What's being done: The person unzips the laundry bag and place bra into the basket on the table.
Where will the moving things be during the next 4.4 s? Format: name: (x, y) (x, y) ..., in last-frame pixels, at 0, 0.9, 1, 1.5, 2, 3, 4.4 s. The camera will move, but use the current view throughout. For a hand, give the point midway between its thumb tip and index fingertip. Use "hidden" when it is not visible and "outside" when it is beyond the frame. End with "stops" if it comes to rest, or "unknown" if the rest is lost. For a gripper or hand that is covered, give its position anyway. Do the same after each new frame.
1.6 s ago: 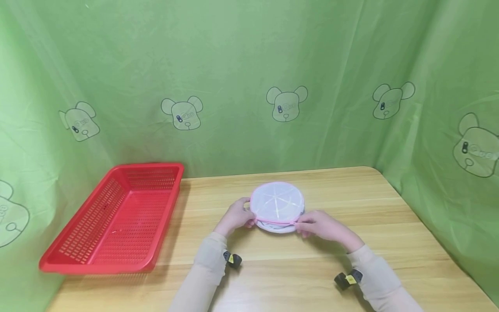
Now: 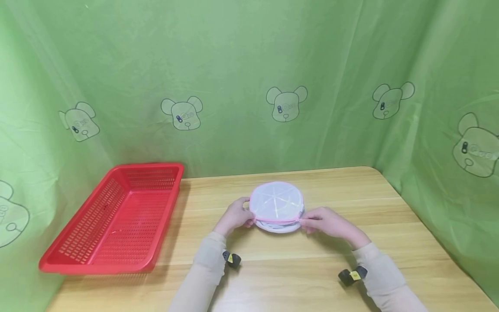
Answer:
right hand: (314, 225) (316, 223) (316, 223) (317, 221) (317, 221) (321, 212) (296, 197)

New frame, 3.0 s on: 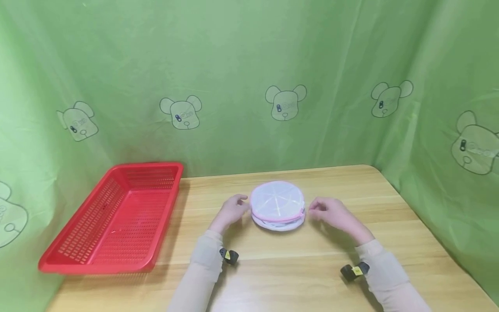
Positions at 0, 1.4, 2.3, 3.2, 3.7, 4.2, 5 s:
right hand: (320, 210) (296, 195) (290, 205) (291, 204) unknown

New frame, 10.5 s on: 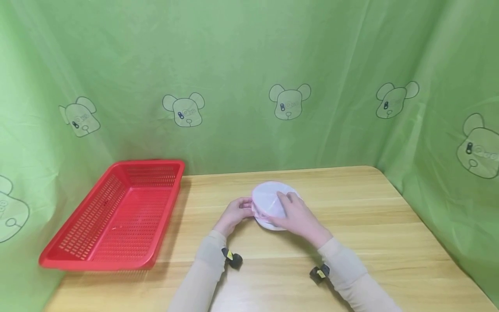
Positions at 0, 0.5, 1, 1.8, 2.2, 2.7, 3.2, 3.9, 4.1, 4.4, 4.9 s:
right hand: (286, 204) (290, 200) (295, 197) (307, 185) (313, 181) (322, 178) (334, 176) (348, 173) (352, 172) (356, 174) (360, 183)

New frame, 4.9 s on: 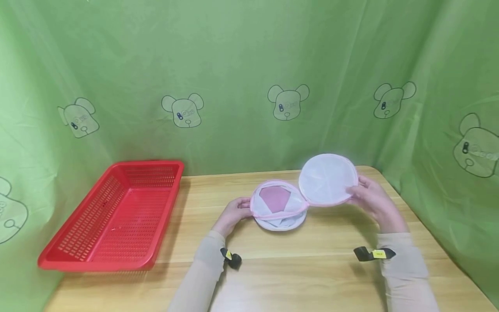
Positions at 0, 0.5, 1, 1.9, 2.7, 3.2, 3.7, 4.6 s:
right hand: (359, 182) (358, 191) (360, 196) (358, 208) (364, 209) (371, 202) (365, 193) (328, 204)

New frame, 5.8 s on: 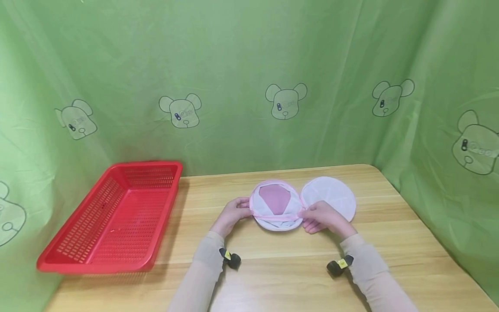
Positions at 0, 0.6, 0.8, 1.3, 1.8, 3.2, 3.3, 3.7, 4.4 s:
left hand: (265, 205) (263, 196) (260, 189) (276, 183) (287, 187) (284, 201) stops

